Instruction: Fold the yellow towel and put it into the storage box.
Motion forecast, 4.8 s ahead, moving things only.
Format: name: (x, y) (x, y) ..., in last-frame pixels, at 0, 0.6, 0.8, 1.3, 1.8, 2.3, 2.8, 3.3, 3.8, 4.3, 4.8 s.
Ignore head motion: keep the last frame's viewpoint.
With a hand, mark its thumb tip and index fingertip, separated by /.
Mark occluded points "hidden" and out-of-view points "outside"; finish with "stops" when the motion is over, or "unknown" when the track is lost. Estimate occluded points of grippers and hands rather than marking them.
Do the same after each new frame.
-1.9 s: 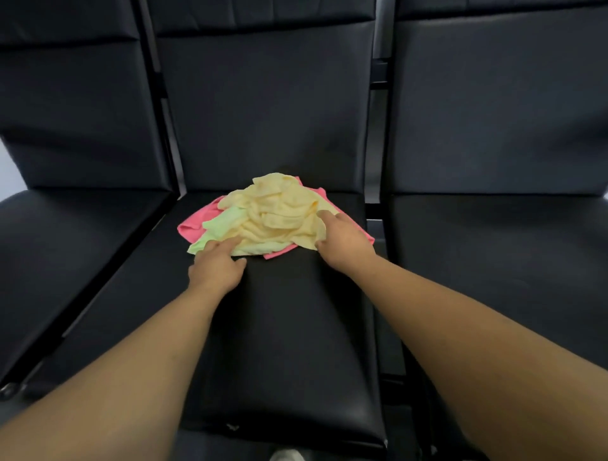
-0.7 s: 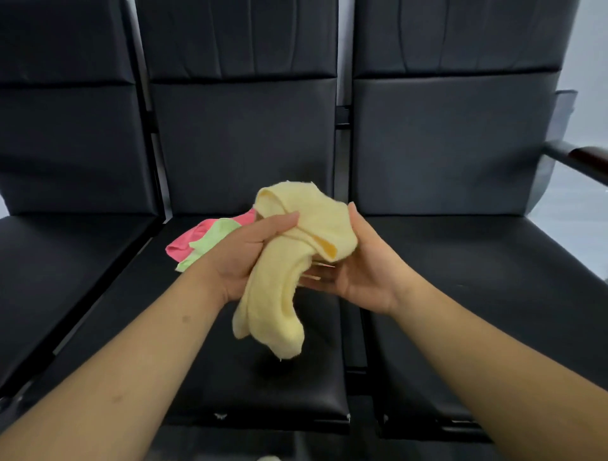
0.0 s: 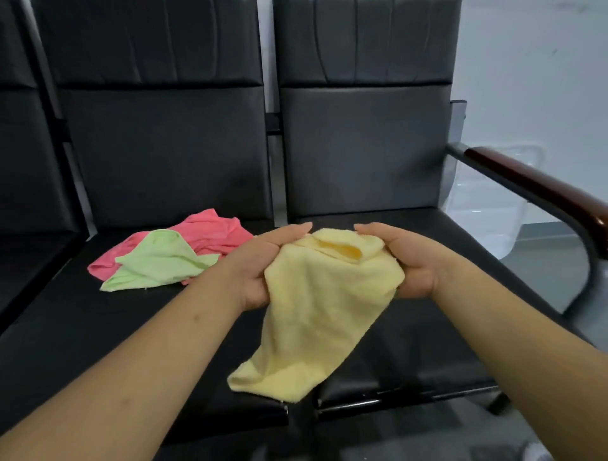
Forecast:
yellow towel: (318, 304) (362, 298) (361, 304) (342, 304) (356, 295) (354, 285) (362, 259) (388, 211) (383, 248) (376, 203) (391, 154)
left hand: (313, 231)/(327, 245) (328, 216)/(346, 223) (340, 226)/(363, 247) (359, 244)/(353, 235) (320, 225)/(331, 230) (286, 219)/(288, 214) (273, 183)/(288, 186) (278, 136)/(290, 125) (284, 165)/(291, 164) (306, 94)/(292, 91) (303, 101)/(296, 100)
right hand: (354, 226)/(334, 241) (427, 243)/(416, 240) (421, 237)/(402, 221) (385, 259)/(374, 268) (408, 230)/(380, 229) (428, 228)/(413, 223) (466, 188)/(458, 172) (529, 134)/(519, 124) (505, 158)/(505, 149) (506, 96)/(501, 88) (527, 91)/(524, 89)

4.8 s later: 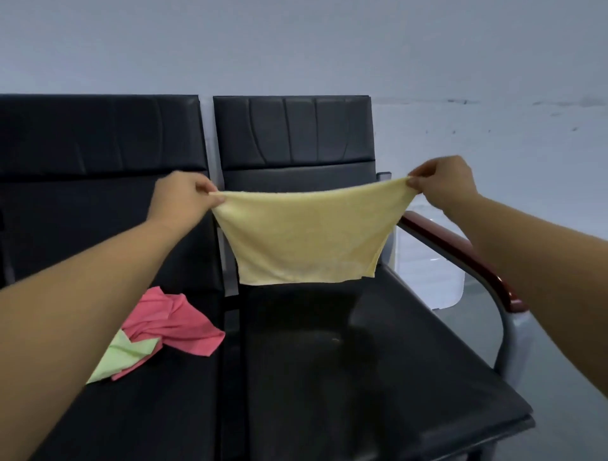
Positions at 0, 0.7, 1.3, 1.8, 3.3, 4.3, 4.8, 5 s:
yellow towel: (309, 236) (331, 323) (322, 232) (329, 352) (314, 396) (313, 407) (318, 416) (316, 399)
left hand: (224, 197)/(218, 196) (232, 244)/(229, 237) (220, 162)/(216, 157) (236, 311)/(232, 316) (251, 369)/(253, 361) (268, 380)/(261, 386) (299, 382)/(285, 391) (311, 363)/(315, 369)
right hand: (409, 181)/(408, 178) (420, 246)/(410, 234) (425, 147)/(422, 143) (425, 308)/(424, 306) (318, 400)/(321, 371) (338, 367)/(341, 368) (343, 384)/(348, 382) (346, 380)/(344, 385)

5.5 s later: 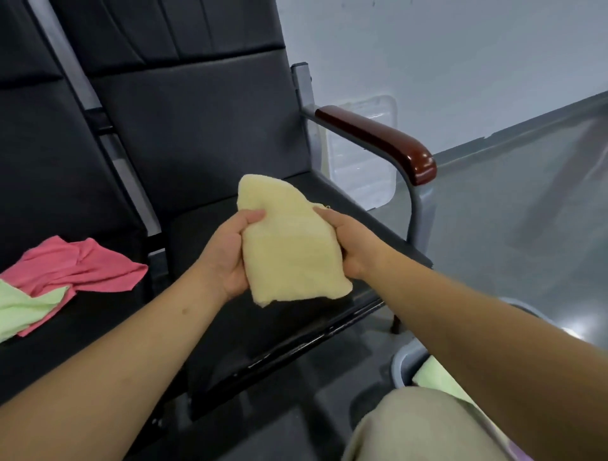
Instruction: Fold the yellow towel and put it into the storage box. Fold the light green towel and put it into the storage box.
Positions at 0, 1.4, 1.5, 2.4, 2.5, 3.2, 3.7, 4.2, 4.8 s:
yellow towel: (290, 247) outside outside hidden hidden hidden hidden hidden hidden
light green towel: (21, 307) (21, 307) (21, 307) (21, 307) (21, 307) (21, 307) (25, 305) (167, 307) (221, 313)
left hand: (269, 214)/(281, 217) (552, 441)/(527, 424) (551, 400)/(531, 394) (60, 330)/(60, 333) (35, 346)/(26, 339) (2, 353)/outside outside (91, 291)/(103, 289) (163, 314)/(155, 323)
right hand: (308, 209)/(302, 221) outside outside (206, 262)/(215, 269) (167, 281)/(180, 284) (40, 311)/(43, 305) outside (84, 211)/(73, 242) (234, 224)/(234, 234)

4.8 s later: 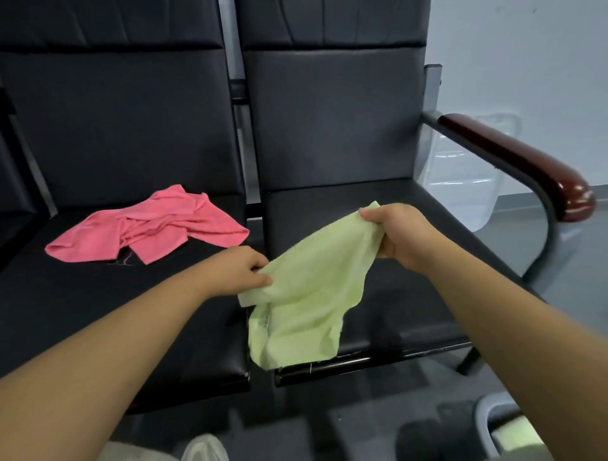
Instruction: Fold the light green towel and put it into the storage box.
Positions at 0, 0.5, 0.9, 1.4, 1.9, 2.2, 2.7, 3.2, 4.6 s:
light green towel: (309, 295) (348, 224) (352, 232) (353, 302) (346, 286) (345, 289) (340, 290) (343, 288) (339, 300)
left hand: (270, 280)/(263, 286) (284, 174)/(296, 165) (285, 237)/(293, 244) (291, 292)/(299, 302) (285, 259)/(283, 268) (279, 265)/(276, 272) (296, 283)/(275, 283) (298, 270)/(302, 267) (305, 278)/(304, 285)
right hand: (360, 214)/(354, 223) (421, 172)/(410, 175) (421, 230)/(417, 229) (412, 293)/(402, 301) (401, 264)/(412, 272) (403, 269)/(410, 273) (363, 267)/(368, 262) (345, 295)/(350, 273) (358, 282)/(361, 279)

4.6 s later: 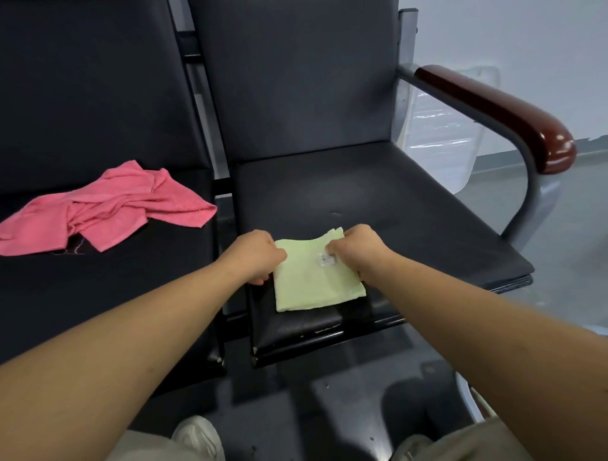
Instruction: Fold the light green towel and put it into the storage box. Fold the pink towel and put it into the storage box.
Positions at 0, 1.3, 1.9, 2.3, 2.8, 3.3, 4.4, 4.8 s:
light green towel: (313, 274) outside (588, 406) (590, 427) hidden hidden hidden hidden
pink towel: (109, 207) (109, 207) (109, 207) (109, 207) (109, 207) (109, 207) (132, 279) (139, 294)
left hand: (277, 254)/(277, 261) (558, 333)/(558, 316) (526, 369)/(528, 366) (460, 260)/(467, 266) (154, 248)/(150, 238) (110, 259)/(115, 231) (65, 288)/(40, 296) (72, 317)/(68, 314)
right hand: (334, 253)/(337, 250) (607, 347)/(597, 343) (594, 422)/outside (540, 291)/(552, 290) (267, 224)/(282, 216) (172, 229)/(176, 207) (190, 253)/(204, 248) (192, 284)/(198, 281)

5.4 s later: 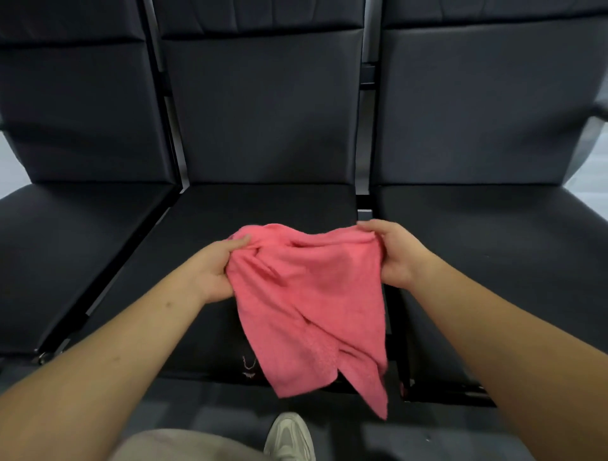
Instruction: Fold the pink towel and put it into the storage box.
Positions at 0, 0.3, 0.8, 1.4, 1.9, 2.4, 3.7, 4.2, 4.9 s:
pink towel: (312, 297) (315, 300) (318, 297) (359, 233) (436, 153) (455, 187) (535, 269) (489, 291) (475, 295)
left hand: (255, 239)/(263, 244) (265, 248)/(274, 263) (247, 252)/(262, 237) (258, 107)/(277, 110) outside (349, 47)/(349, 25) (440, 211)/(440, 209) (403, 221)/(407, 225) (421, 270)/(402, 265)
right hand: (353, 225)/(340, 232) (359, 222)/(342, 252) (383, 232)/(369, 236) (488, 103)/(476, 117) outside/(602, 46) outside outside outside (502, 283)/(509, 271)

